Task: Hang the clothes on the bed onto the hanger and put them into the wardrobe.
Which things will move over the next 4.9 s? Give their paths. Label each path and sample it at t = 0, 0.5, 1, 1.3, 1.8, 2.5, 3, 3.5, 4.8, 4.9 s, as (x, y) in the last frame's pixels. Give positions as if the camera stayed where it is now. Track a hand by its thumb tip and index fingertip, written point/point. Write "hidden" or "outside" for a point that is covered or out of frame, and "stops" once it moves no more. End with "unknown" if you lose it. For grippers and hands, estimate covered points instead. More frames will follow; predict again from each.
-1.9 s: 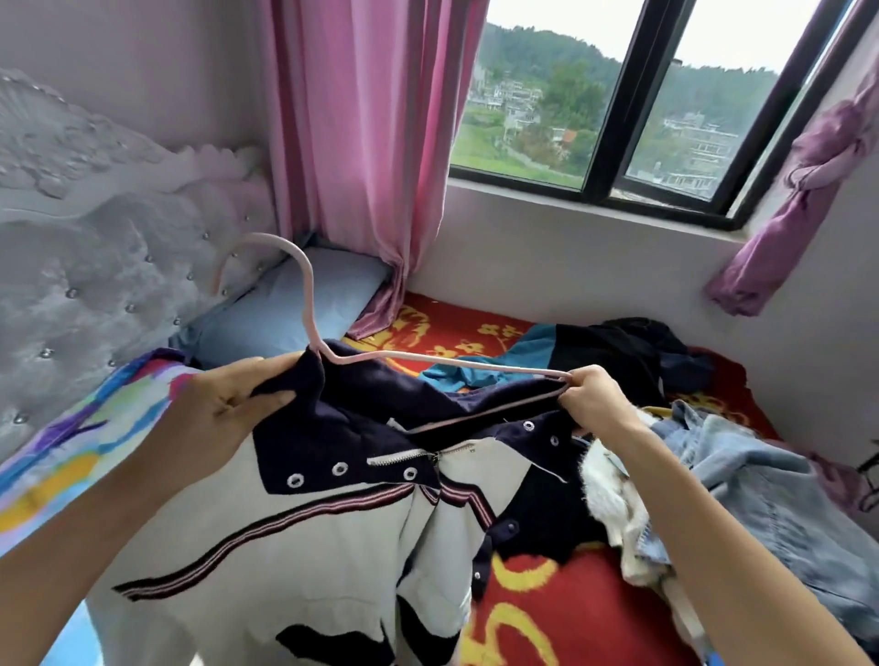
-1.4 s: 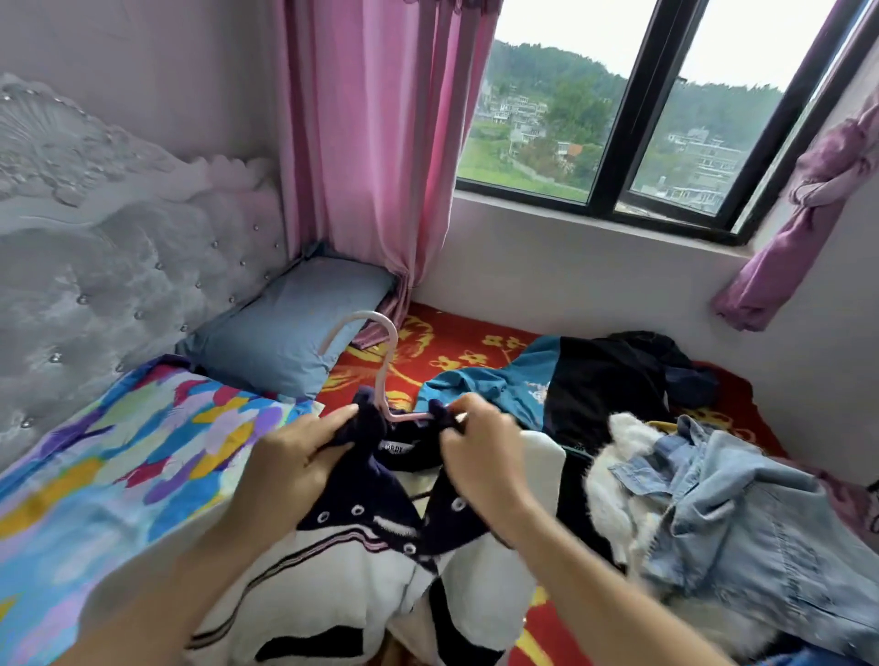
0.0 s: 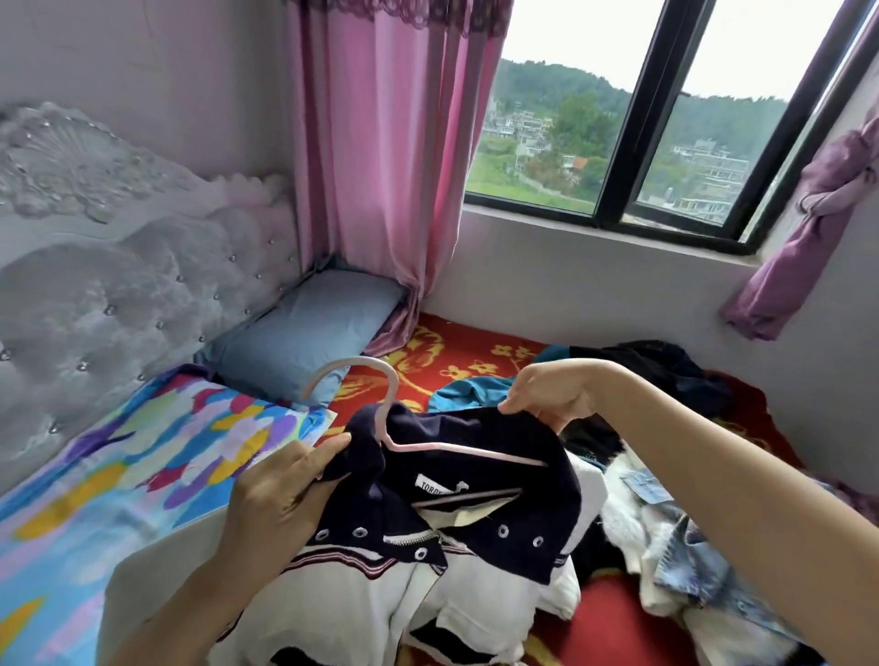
white jacket with navy collar: (398, 563) (402, 575) (386, 588) (374, 563) (344, 498) (292, 521) outside hidden hidden hidden
pink hanger: (391, 439) (342, 459) (382, 445) (390, 389) (344, 305) (260, 263) hidden hidden hidden hidden
left hand: (343, 457)/(341, 427) (331, 495)/(316, 461) (304, 526)/(285, 503) (292, 464)/(265, 373) (266, 348)/(263, 336) (145, 323)/(138, 304) unknown
right hand: (502, 417)/(506, 431) (497, 433)/(480, 426) (391, 442)/(442, 454) (394, 397)/(452, 395) (483, 357)/(480, 351) (355, 265)/(342, 233) unknown

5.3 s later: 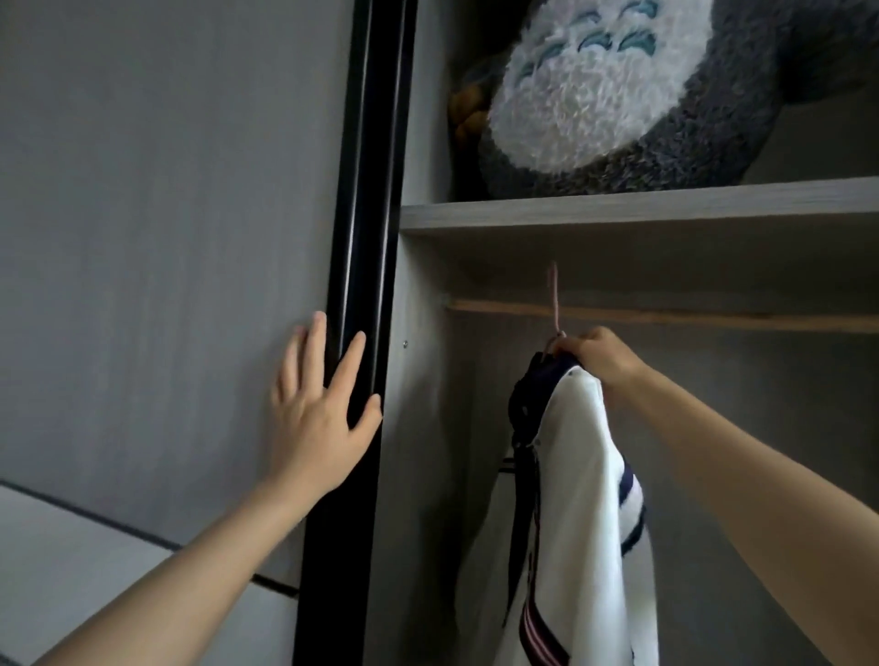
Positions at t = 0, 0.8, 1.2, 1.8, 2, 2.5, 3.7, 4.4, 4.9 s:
white jacket with navy collar: (566, 515) (445, 518) (441, 536) (441, 536) (441, 536) (441, 536) hidden hidden hidden
pink hanger: (558, 330) (461, 354) (463, 360) (463, 360) (463, 360) hidden hidden hidden hidden
left hand: (373, 393)/(361, 334) (360, 402)/(356, 340) (360, 404)/(354, 351) (622, 516)/(608, 501) (714, 553)/(691, 537) (781, 575)/(752, 558) unknown
right hand: (555, 347)/(555, 364) (449, 367)/(448, 378) (485, 370)/(496, 394) outside outside outside unknown

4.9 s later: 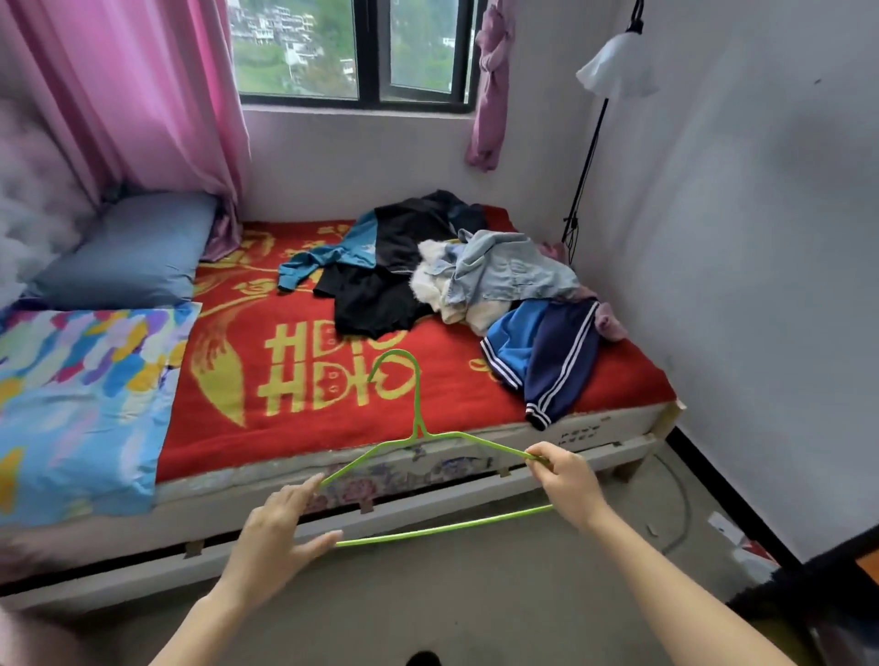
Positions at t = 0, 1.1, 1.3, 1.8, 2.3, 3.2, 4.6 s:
green hanger: (419, 464) (423, 384) (435, 397) (437, 415) stops
fluffy white sweater: (439, 286) (439, 286) (439, 286) (439, 286) (430, 280) (398, 247) (309, 331)
left hand: (339, 537)/(320, 480) (383, 339)/(380, 339) (392, 337)/(382, 334) (360, 321)/(351, 322) (349, 333)/(339, 334) (342, 284)/(350, 301) (165, 382)/(169, 381)
right hand: (529, 464)/(523, 467) (478, 331)/(476, 333) (477, 333)/(478, 329) (431, 294)/(427, 294) (436, 299)/(424, 293) (385, 272)/(375, 270) (315, 311)/(314, 308)

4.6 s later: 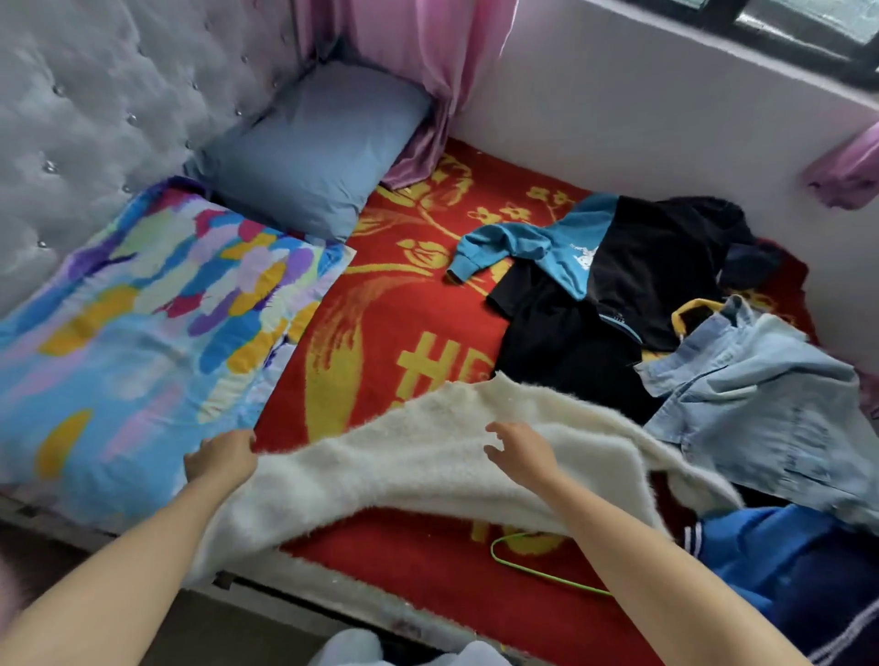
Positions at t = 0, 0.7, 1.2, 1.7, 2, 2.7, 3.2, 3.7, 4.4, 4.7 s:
green hanger: (549, 566) (549, 566) (549, 566) (549, 566) (549, 566) (549, 566) (549, 566) (549, 566) (576, 544) (560, 556)
fluffy white sweater: (460, 453) (486, 449) (475, 459) (499, 438) (519, 357) (476, 382) (472, 412) (446, 426) (487, 437) (499, 436)
left hand: (241, 450)/(251, 436) (411, 412)/(411, 398) (427, 420)/(419, 392) (416, 397)/(421, 381) (424, 284)/(425, 269) (408, 394)/(408, 381) (387, 470)/(387, 452) (462, 466)/(452, 475) (477, 458)/(463, 473) (495, 467)/(499, 477)
right hand: (484, 440)/(484, 420) (530, 407)/(530, 391) (511, 405)/(509, 373) (553, 381)/(553, 381) (607, 260)/(607, 261) (580, 416)/(594, 414) (565, 437)/(577, 438) (544, 424)/(553, 425) (609, 520)/(607, 514) (615, 530)/(621, 528)

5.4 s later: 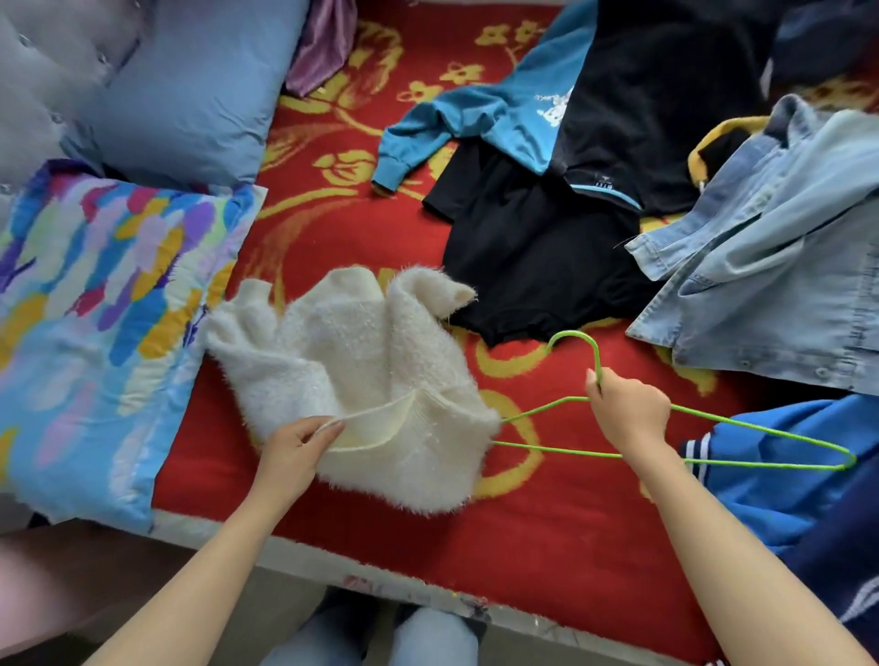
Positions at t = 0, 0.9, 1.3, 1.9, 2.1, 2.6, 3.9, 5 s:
green hanger: (604, 419) (341, 254) (371, 161) (385, 136) (296, 21) outside hidden hidden
fluffy white sweater: (364, 384) outside (30, 329) outside outside outside outside outside
left hand: (341, 423)/(351, 425) outside/(93, 159) outside unknown
right hand: (597, 360)/(609, 385) (314, 116)/(340, 253) outside/(428, 82) outside/(441, 44) outside unknown

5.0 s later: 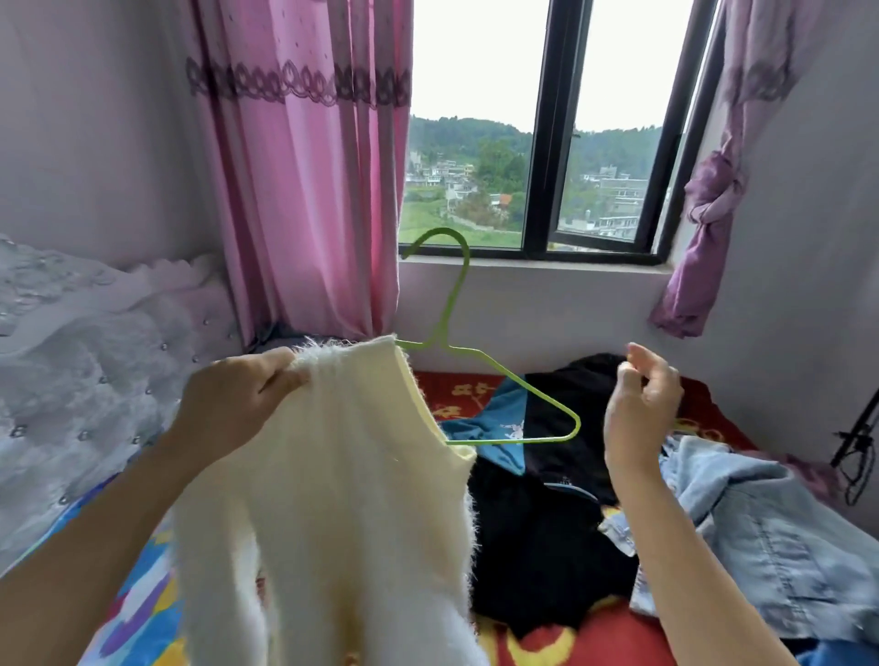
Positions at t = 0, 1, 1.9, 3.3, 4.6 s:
green hanger: (442, 378) (330, 360) (375, 336) hidden hidden
fluffy white sweater: (343, 508) (334, 515) (297, 528) hidden hidden
left hand: (308, 376)/(283, 372) (171, 394)/(177, 408) outside unknown
right hand: (628, 364)/(614, 350) (522, 379)/(543, 376) (403, 343)/(435, 355) unknown

